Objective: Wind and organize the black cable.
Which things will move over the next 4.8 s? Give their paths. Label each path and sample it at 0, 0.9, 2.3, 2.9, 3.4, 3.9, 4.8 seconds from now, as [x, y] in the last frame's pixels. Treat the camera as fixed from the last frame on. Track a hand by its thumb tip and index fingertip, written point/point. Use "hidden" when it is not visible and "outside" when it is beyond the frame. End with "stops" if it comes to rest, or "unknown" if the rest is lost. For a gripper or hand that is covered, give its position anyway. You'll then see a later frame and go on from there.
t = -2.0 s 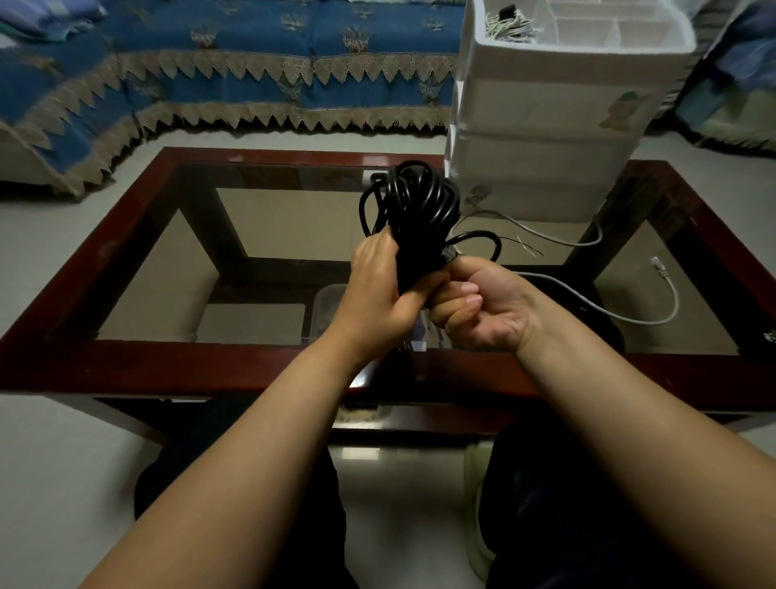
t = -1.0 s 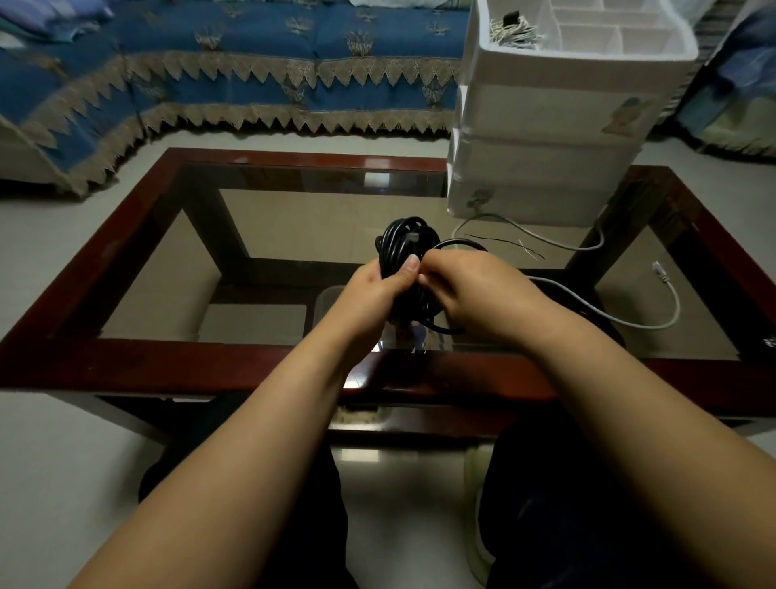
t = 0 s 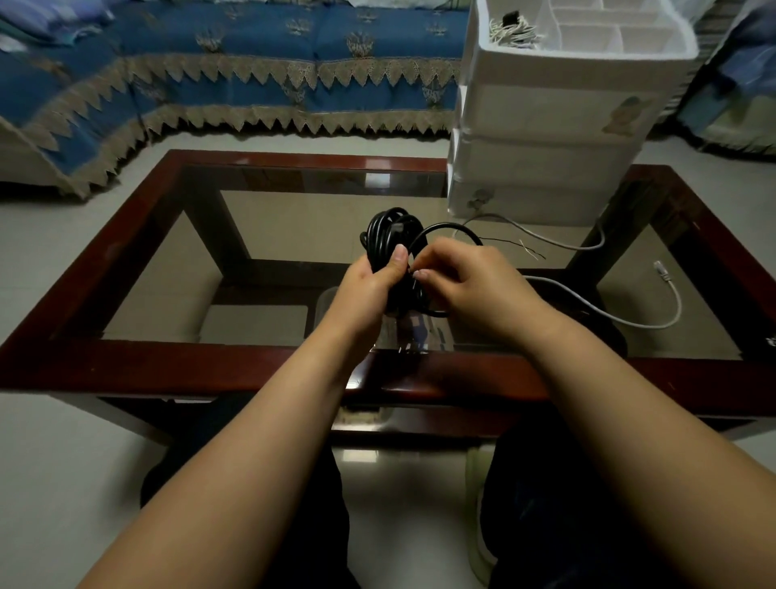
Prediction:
black cable: [398, 255] [388, 254] [412, 260] [426, 276] [419, 351] [423, 347] [437, 315]
black twist tie: [501, 239] [501, 239] [501, 239] [501, 239] [501, 239] [501, 239] [496, 221]
left hand: [402, 246]/[416, 248] [394, 245]/[405, 245] [405, 243]/[421, 256] [422, 292]/[411, 280] [420, 332]/[427, 262] [422, 318]/[416, 302] [427, 297]/[425, 296]
right hand: [415, 272]/[409, 266] [412, 268]/[416, 270] [438, 254]/[440, 256] [437, 275]/[434, 270] [419, 338]/[419, 282] [434, 327]/[441, 318] [509, 246]/[515, 233]

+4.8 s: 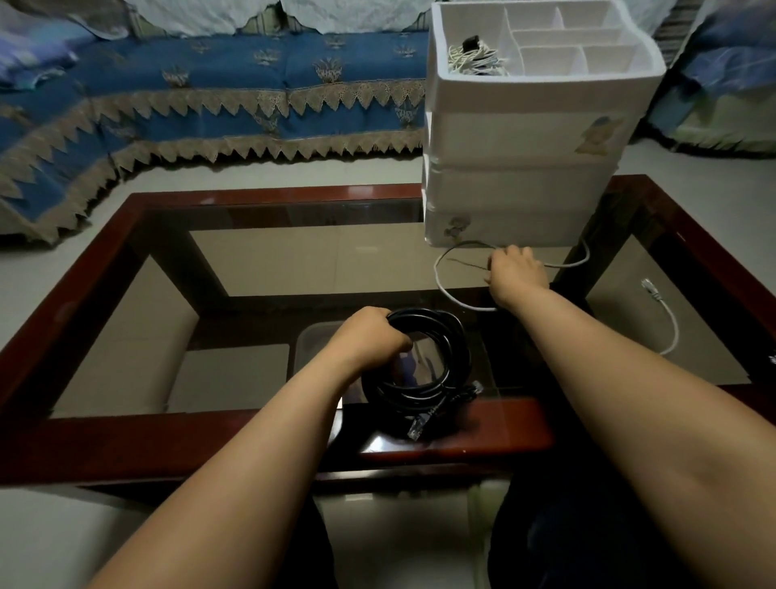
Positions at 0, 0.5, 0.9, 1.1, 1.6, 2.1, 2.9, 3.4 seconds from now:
black cable: [418, 362] [407, 368] [394, 356] [404, 367] [396, 367] [395, 372] [390, 376] [388, 377]
black twist tie: [475, 248] [485, 225] [426, 247] [364, 314] [388, 285] [371, 311] [383, 310] [374, 314]
left hand: [406, 343]/[403, 342] [396, 348]/[392, 347] [389, 340]/[377, 342] [388, 341]/[386, 344] [406, 316]/[392, 303] [393, 297]/[402, 327] [395, 308]/[386, 331] [383, 309]/[389, 326]
right hand: [491, 274]/[496, 258] [500, 238]/[500, 233] [422, 259]/[419, 266] [378, 324]/[384, 337] [399, 300]/[398, 325] [384, 327]/[401, 333] [373, 344]/[382, 314] [362, 371]/[379, 326]

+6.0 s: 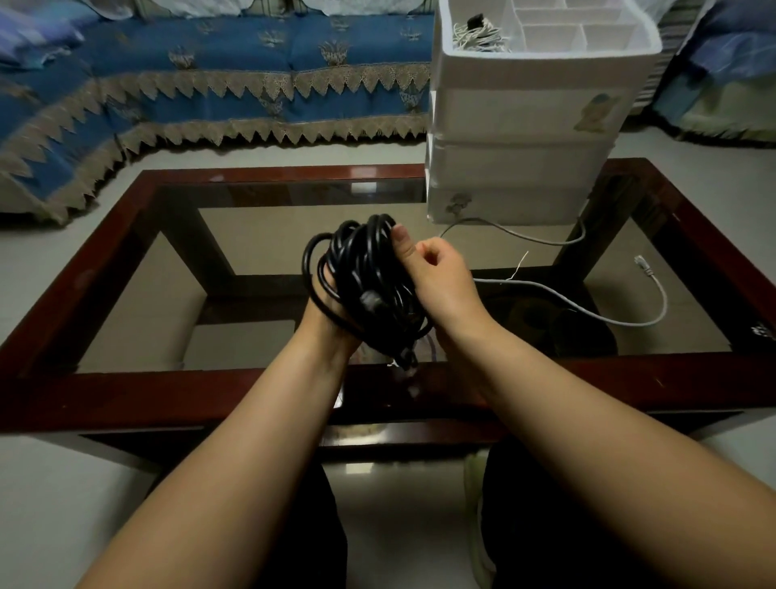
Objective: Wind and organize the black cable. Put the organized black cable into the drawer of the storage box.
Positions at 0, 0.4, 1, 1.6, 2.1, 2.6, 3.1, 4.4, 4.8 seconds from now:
black cable: [370, 285] [402, 258] [428, 262] [420, 278] [427, 330] [411, 308] [429, 311] [577, 116] [584, 118]
right hand: [388, 230]/[406, 263] [410, 249]/[407, 232] [383, 288]/[391, 295] [406, 278]/[404, 286] [414, 263]/[395, 282] [437, 221]/[392, 315] [418, 244]/[386, 270] [535, 151]/[550, 144] [547, 148]/[562, 129]

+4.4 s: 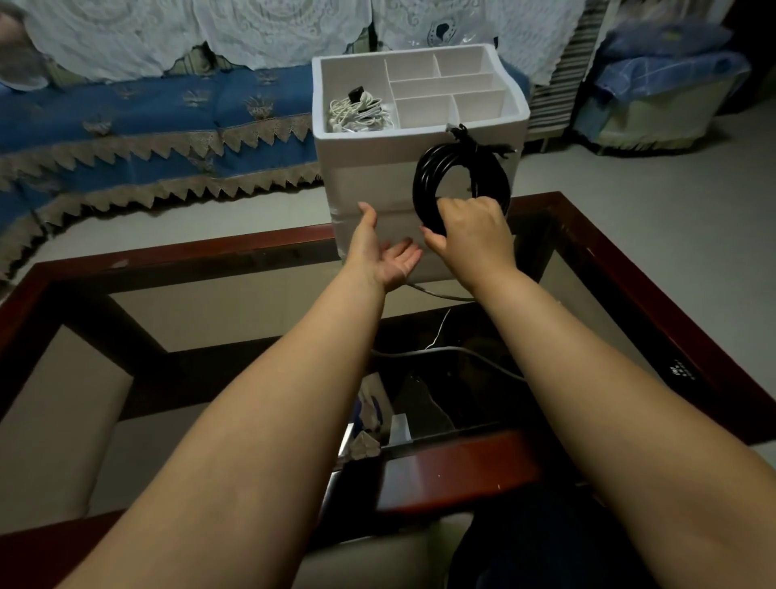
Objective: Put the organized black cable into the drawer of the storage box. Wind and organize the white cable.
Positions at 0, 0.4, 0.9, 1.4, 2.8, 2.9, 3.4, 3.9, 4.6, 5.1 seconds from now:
black cable: [461, 185] [467, 186] [468, 173] [448, 251] [424, 236] [424, 236] hidden hidden hidden hidden
white cable: [458, 349] [458, 349] [458, 349] [458, 349] [458, 349] [458, 349] [458, 349] [456, 354] [396, 298] [348, 273]
translucent white plastic drawer: [418, 238] [421, 237] [425, 282] [431, 298] [436, 279] [436, 272] [418, 234] stops
left hand: [371, 195]/[394, 240] [381, 212]/[411, 240] [384, 269]/[431, 285] [391, 286]/[437, 294] [411, 272]/[350, 222] [413, 266]/[337, 213] [392, 226]/[309, 194] [377, 305]/[338, 286] [350, 306]/[375, 336] [287, 292]/[293, 304]
right hand: [424, 224]/[440, 214] [434, 221]/[449, 198] [431, 207]/[449, 196] [402, 269]/[436, 261] [401, 128]/[422, 139] [400, 130]/[420, 137] [396, 130]/[419, 138] [438, 304]/[460, 290] [400, 303]/[392, 298] [390, 274]/[387, 270]

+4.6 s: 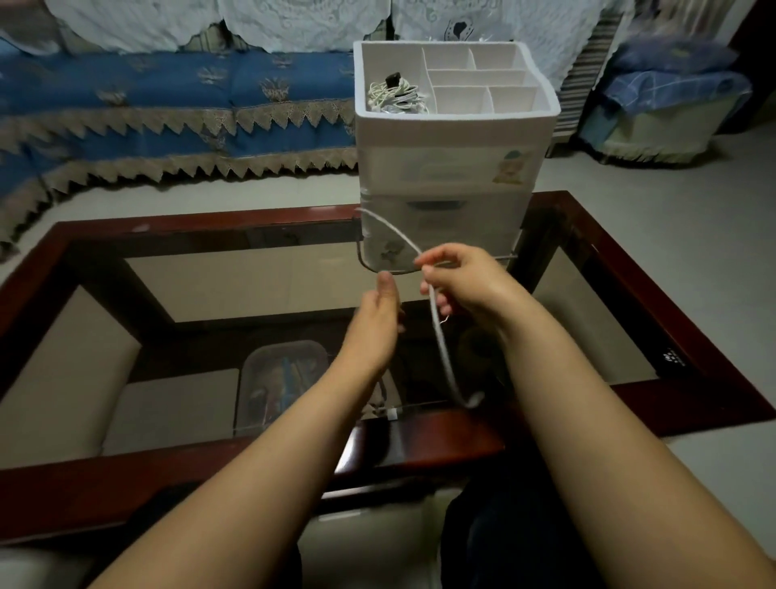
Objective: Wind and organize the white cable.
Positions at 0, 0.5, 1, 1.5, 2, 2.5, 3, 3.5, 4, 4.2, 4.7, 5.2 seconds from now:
white cable: [424, 267] [389, 237] [418, 227] [386, 300] [381, 291] [385, 316] [369, 291] [355, 315] [383, 338] [389, 334] [382, 311] [307, 286]
left hand: [385, 269]/[402, 301] [334, 248]/[340, 258] [249, 239]/[266, 252] [275, 239]/[294, 233] [376, 290]/[381, 300] [361, 263]/[353, 296] [339, 247]/[338, 273] [272, 245]/[300, 256] [376, 274]/[363, 315] [374, 270]/[378, 302] [354, 252]/[351, 294] [241, 261]/[261, 269]
right hand: [428, 272]/[420, 268] [419, 245]/[415, 242] [439, 217]/[450, 225] [388, 301]/[395, 305] [343, 345]/[363, 344] [381, 276]/[378, 279] [380, 259]/[373, 269] [383, 324]/[377, 319] [345, 304]/[380, 285] [381, 271]/[394, 282] [395, 243]/[396, 269] [392, 310]/[394, 317]

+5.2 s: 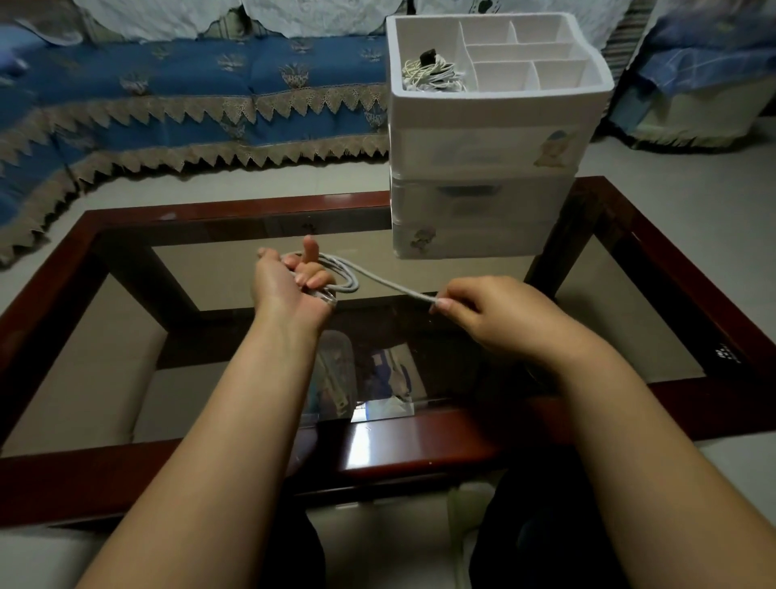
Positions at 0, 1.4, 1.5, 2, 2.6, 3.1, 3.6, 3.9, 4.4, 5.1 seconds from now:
white cable: [339, 274] [417, 332] [415, 332] [427, 320] [407, 310] [416, 308] [403, 298] [406, 306] [405, 317] [431, 334]
white twist tie: [506, 301] [506, 301] [506, 301] [506, 301] [506, 301] [506, 301] [506, 301] [506, 301] [471, 279] [435, 294]
left hand: [274, 248]/[295, 256] [413, 256]/[428, 291] [408, 264]/[421, 291] [406, 265]/[437, 295] [393, 254]/[389, 282] [397, 248]/[407, 281] [375, 250]/[384, 274] [379, 258]/[388, 282] [380, 260]/[398, 293] [416, 274]/[423, 303]
right hand: [432, 300]/[432, 307] [413, 252]/[424, 281] [408, 252]/[418, 280] [426, 272]/[423, 280] [422, 283]/[416, 295] [422, 275]/[411, 271] [441, 239]/[421, 279] [500, 310]/[480, 277] [460, 275]/[460, 295] [412, 290]/[418, 279]

